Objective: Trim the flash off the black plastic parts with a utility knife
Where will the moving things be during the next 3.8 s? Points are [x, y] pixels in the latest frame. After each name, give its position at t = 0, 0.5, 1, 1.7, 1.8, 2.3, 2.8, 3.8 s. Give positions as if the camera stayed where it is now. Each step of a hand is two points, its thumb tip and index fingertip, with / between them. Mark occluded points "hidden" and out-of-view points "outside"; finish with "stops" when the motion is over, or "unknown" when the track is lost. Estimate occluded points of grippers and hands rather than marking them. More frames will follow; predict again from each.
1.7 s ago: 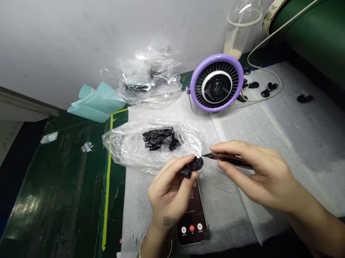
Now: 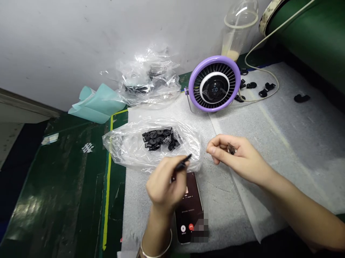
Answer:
white and black utility knife: [231, 149] [215, 152] [231, 150] [233, 151] [232, 151] [221, 163] [225, 152] [225, 164]
small black plastic part: [183, 163] [187, 172] [187, 172] [188, 170] [188, 170] [195, 176] [193, 177] [202, 177]
left hand: [183, 162]/[190, 161] [192, 173]/[196, 172] [189, 170]/[194, 167] [188, 167]/[194, 166] [188, 167]/[194, 166] [192, 174]/[200, 172] [194, 175]/[200, 173] [195, 178]/[203, 173]
right hand: [207, 149]/[209, 157] [212, 156]/[210, 152] [220, 157]/[199, 153] [213, 160]/[199, 155] [212, 160]/[198, 155] [204, 173]/[195, 164] [205, 154]/[208, 162] [209, 176]/[210, 175]

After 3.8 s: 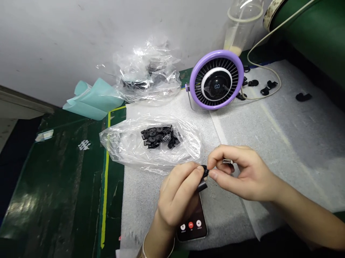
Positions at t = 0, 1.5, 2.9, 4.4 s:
white and black utility knife: [227, 163] [230, 144] [214, 175] [228, 192]
left hand: [196, 177]/[204, 171] [164, 146]/[162, 136] [172, 148]/[177, 145] [168, 149]/[171, 141]
right hand: [211, 174]/[212, 174] [213, 146]/[223, 154] [212, 184]/[207, 185] [228, 225]/[205, 227]

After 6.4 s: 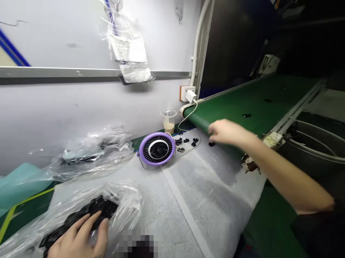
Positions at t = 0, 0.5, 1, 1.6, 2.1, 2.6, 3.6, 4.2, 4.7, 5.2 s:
white and black utility knife: hidden [245, 123] [164, 197] [153, 206] [171, 202] [173, 202] hidden [178, 241] [155, 215] outside
small black plastic part: [247, 115] [236, 121] [129, 220] [118, 225] [141, 221] [142, 222] outside outside [97, 236] [95, 237]
clear plastic bag of black parts: hidden [72, 225] [70, 240] stops
right hand: [205, 141]/[205, 137] [229, 124]/[231, 120] [140, 223]/[145, 216] [150, 210]/[145, 212] [146, 228]/[157, 229] [148, 225]/[162, 228] unknown

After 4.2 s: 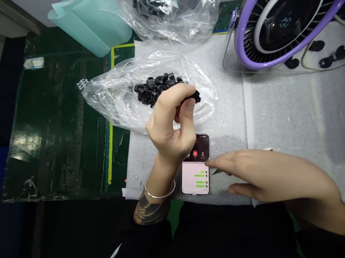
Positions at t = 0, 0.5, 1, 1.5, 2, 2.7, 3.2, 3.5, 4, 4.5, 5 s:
white and black utility knife: [243, 161] [251, 126] [229, 175] [256, 123] [308, 123] [310, 127] [313, 128] [315, 127] [316, 127] [316, 128] [312, 127]
small black plastic part: [192, 97] [198, 98] [192, 95] [209, 104] [238, 130] [243, 132] [241, 131] [242, 132] [239, 130] [240, 130] [237, 127]
left hand: [195, 98]/[199, 90] [199, 98]/[201, 93] [194, 97]/[190, 91] [209, 107]/[216, 99] [231, 135]/[249, 128] [229, 136]/[259, 129] [230, 135]/[250, 129] [230, 135]/[251, 130] [227, 134]/[248, 128] [229, 133]/[249, 129] [230, 132]/[251, 123]
right hand: [233, 186]/[209, 175] [239, 131]/[238, 131] [230, 185]/[219, 199] [241, 129]/[230, 122] [252, 146]/[267, 136] [256, 134]/[259, 141] [256, 131]/[259, 141] [260, 132]/[262, 143] [255, 129]/[259, 137] [258, 129]/[257, 140] [258, 139]/[266, 143]

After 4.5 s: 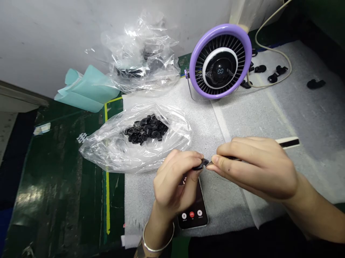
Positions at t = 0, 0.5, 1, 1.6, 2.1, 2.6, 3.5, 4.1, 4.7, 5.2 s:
white and black utility knife: [253, 153] [243, 157] [231, 157] [239, 158] [246, 150] [255, 148] [256, 148] [259, 148] [249, 149] [254, 148]
small black plastic part: [202, 164] [198, 163] [198, 157] [201, 157] [201, 159] [203, 159] [202, 159] [204, 160] [206, 164] [206, 163]
left hand: [197, 166]/[204, 165] [196, 165]/[203, 160] [196, 161]/[202, 159] [204, 158]/[204, 151] [195, 163]/[201, 150] [198, 167]/[204, 152] [198, 166]/[206, 152] [200, 168]/[209, 154] [197, 173]/[204, 158] [197, 173]/[207, 158]
right hand: [215, 160]/[218, 169] [211, 173]/[218, 174] [210, 161]/[208, 160] [213, 162]/[203, 172] [214, 169]/[216, 167] [216, 161]/[217, 167] [215, 163]/[216, 168] [216, 164]/[222, 170] [213, 172]/[217, 172] [215, 170]/[221, 173]

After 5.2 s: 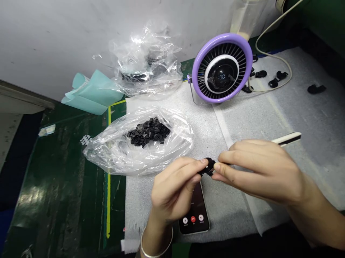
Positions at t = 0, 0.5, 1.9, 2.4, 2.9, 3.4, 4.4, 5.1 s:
white and black utility knife: [256, 152] [256, 152] [258, 155] [257, 153] [255, 153] [248, 156] [251, 148] [252, 142]
small black plastic part: [208, 166] [208, 167] [207, 169] [209, 169] [208, 168] [207, 170] [193, 168] [195, 169]
left hand: [199, 176]/[210, 162] [198, 175]/[210, 162] [196, 176]/[212, 165] [196, 178]/[211, 167] [196, 178]/[211, 167] [193, 181]/[204, 166] [193, 164]/[197, 166] [194, 167]/[201, 169]
right hand: [217, 174]/[223, 176] [217, 170]/[225, 180] [216, 175]/[227, 189] [217, 174]/[222, 182] [214, 171]/[218, 177] [225, 172]/[217, 174] [219, 167]/[210, 166] [222, 154]/[213, 157]

